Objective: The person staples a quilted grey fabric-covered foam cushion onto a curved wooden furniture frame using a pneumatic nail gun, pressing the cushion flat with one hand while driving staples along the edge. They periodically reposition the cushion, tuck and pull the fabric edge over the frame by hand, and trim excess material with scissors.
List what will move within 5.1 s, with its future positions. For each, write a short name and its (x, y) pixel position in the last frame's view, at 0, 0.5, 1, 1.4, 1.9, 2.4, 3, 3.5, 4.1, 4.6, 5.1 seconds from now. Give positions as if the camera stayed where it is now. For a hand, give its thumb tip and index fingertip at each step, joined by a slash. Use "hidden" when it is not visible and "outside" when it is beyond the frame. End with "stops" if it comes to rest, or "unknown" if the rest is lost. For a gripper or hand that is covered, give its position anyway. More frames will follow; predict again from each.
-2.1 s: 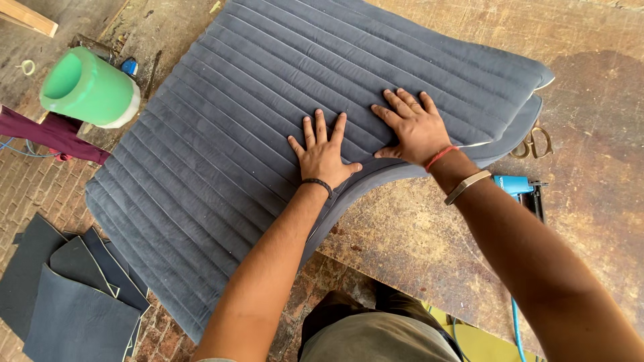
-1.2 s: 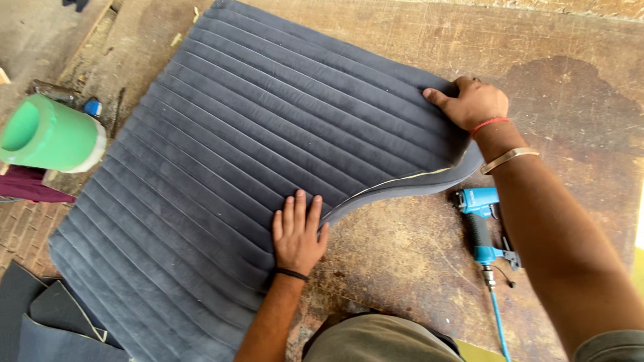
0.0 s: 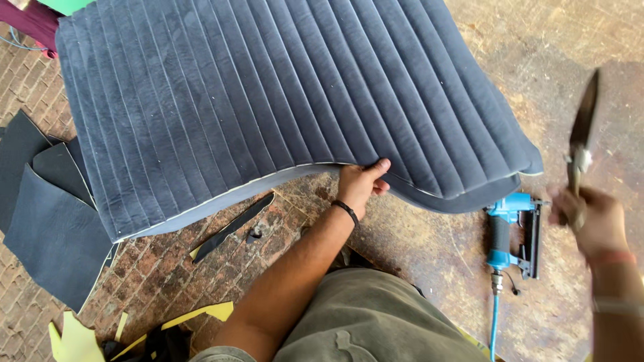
grey quilted cushion on curved frame: (272, 101) (254, 99) (251, 101) (258, 92) stops
large brass-handled scissors: (579, 159) (474, 230) (451, 205) (423, 190) (394, 175) (363, 166) (373, 163) (336, 160) (315, 161) (279, 158) (257, 162)
left hand: (387, 161)/(385, 166) (373, 167)/(377, 177) (376, 166)/(380, 175) (369, 173)/(372, 178) (285, 151)/(269, 113) (253, 163)/(238, 121) (243, 171)/(219, 126) (246, 169)/(222, 125) (229, 181)/(198, 132) (198, 193)/(166, 148) (180, 194)/(153, 177)
right hand: (553, 188)/(554, 211) (494, 269)/(501, 255) (472, 246)/(497, 246) (447, 225)/(464, 222) (422, 208)/(444, 202) (392, 197)/(417, 184) (405, 187)/(421, 181) (372, 189)/(396, 176) (350, 185)/(376, 172) (319, 176)/(342, 160) (299, 173)/(322, 159)

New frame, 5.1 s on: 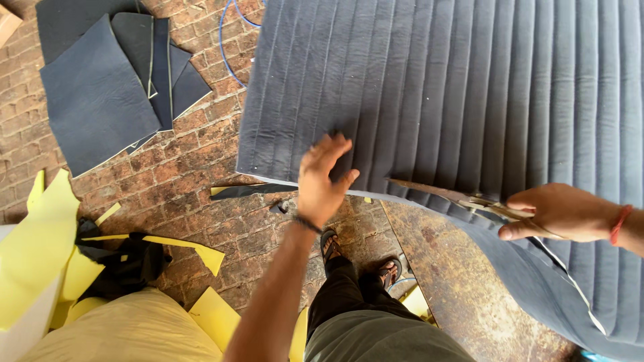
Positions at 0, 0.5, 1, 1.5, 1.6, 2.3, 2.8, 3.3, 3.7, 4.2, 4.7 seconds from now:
large brass-handled scissors: (475, 203) (429, 189) (392, 181) (353, 176) (328, 170) (295, 166) (247, 165) (236, 171) (332, 113) (289, 103) (289, 103)
long thin strip of foam-backed fabric: hidden (418, 214) (400, 208) (375, 214) (374, 217) (343, 215) (284, 230) (285, 233) (114, 171) (101, 200) hidden
left hand: (355, 175)/(348, 145) (375, 186)/(380, 192) (374, 192)/(375, 201) (367, 207)/(367, 208) (368, 208)/(367, 212) (335, 215)/(326, 201) (249, 162)/(254, 172) (249, 179)/(253, 184) (93, 211)/(79, 212) (224, 148)/(221, 144) (215, 163)/(217, 164)
right hand: (501, 236)/(522, 234) (457, 220)/(473, 216) (420, 212)/(447, 208) (379, 202)/(409, 197) (357, 200)/(378, 192) (326, 189)/(359, 185) (286, 189)/(321, 185) (274, 197)/(304, 194) (346, 150)/(361, 153) (321, 141)/(322, 134) (215, 177)/(228, 177)

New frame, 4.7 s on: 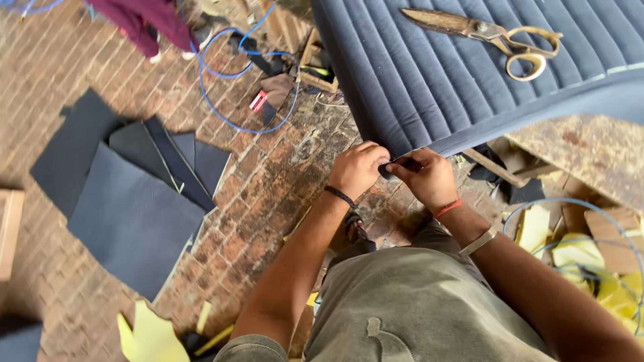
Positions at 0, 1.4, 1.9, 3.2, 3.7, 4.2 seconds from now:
left hand: (381, 156)/(385, 155) (395, 159)/(397, 158) (393, 164)/(394, 165) (388, 160)/(422, 128) (399, 172)/(439, 125) (449, 180)/(482, 118)
right hand: (389, 168)/(398, 162) (392, 171)/(407, 170) (404, 178)/(411, 180) (419, 210)/(426, 201) (423, 167)/(429, 164) (466, 199)/(465, 197)

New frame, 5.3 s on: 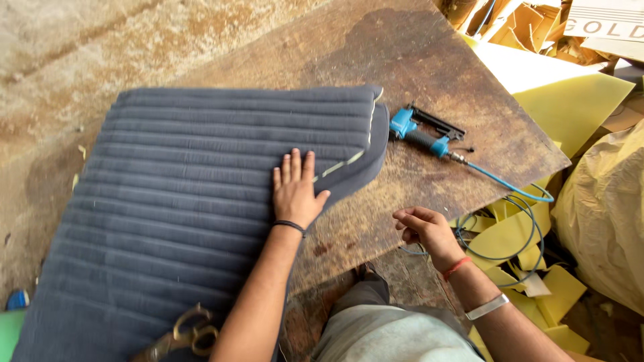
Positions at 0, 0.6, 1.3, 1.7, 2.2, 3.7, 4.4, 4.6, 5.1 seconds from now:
blue pneumatic nail gun: (423, 132) (423, 132) (414, 132) (433, 171) (361, 216) (381, 211) (384, 206) (370, 213) (365, 214)
left hand: (328, 192)/(307, 151) (352, 162)/(336, 124) (346, 171)/(332, 119) (344, 173)/(336, 118) (347, 179)/(351, 126) (356, 171)/(354, 121) (351, 175)/(354, 123) (349, 177)/(354, 124) (343, 181)/(356, 125)
right hand: (401, 215)/(396, 217) (351, 161)/(354, 176) (405, 142)/(410, 115) (417, 164)/(424, 162) (356, 217)/(353, 202) (379, 210)/(371, 198) (381, 207)/(371, 197) (368, 213)/(359, 201) (361, 213)/(355, 205)

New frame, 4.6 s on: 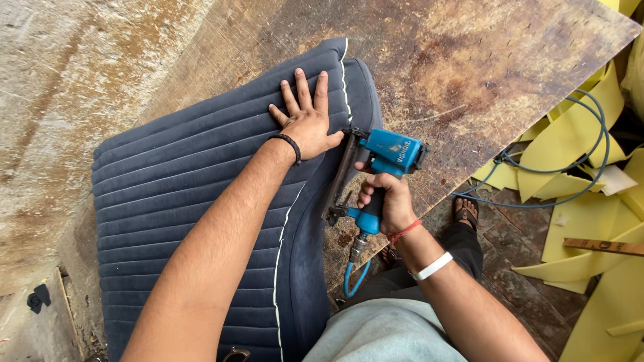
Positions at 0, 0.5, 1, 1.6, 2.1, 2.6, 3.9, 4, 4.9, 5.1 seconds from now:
blue pneumatic nail gun: (376, 173) (369, 175) (370, 180) (340, 197) (334, 205) (333, 214) (319, 228) (315, 234) (303, 249) (302, 247)
left hand: (339, 138)/(322, 72) (334, 146)/(324, 72) (304, 169)/(267, 114) (311, 174)/(286, 116) (313, 174)/(287, 113) (297, 189)/(258, 133) (284, 216)/(250, 158) (280, 222)/(243, 168) (278, 240)/(235, 197) (275, 245)/(235, 196)
right hand: (371, 178)/(358, 166) (364, 180)/(355, 171) (365, 186)/(352, 174) (342, 204)/(330, 193) (336, 207)/(326, 196) (335, 218)/(323, 205) (323, 230)/(312, 223) (319, 237)/(308, 228) (310, 252)/(301, 248) (310, 251)/(301, 249)

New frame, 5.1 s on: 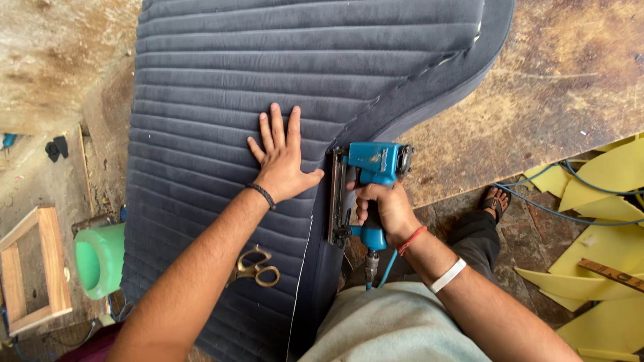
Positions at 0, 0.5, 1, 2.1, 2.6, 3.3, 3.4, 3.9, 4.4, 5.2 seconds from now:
blue pneumatic nail gun: (368, 187) (364, 205) (354, 211) (341, 244) (345, 257) (352, 229) (348, 221) (350, 214) (386, 208) (378, 200)
left hand: (318, 176)/(293, 108) (313, 201)/(297, 127) (310, 214)/(286, 150) (304, 237)/(264, 164) (293, 249)/(272, 177) (303, 235)/(271, 175) (302, 224)/(270, 172) (298, 221)/(269, 172) (292, 201)/(289, 172) (293, 174)/(258, 147)
right hand: (360, 194)/(349, 188) (357, 210)/(344, 203) (345, 216)/(336, 210) (332, 251)/(323, 246) (338, 266)/(324, 257) (345, 234)/(330, 226) (339, 226)/(327, 219) (342, 218)/(330, 212) (376, 218)/(362, 210) (400, 228)/(377, 190)

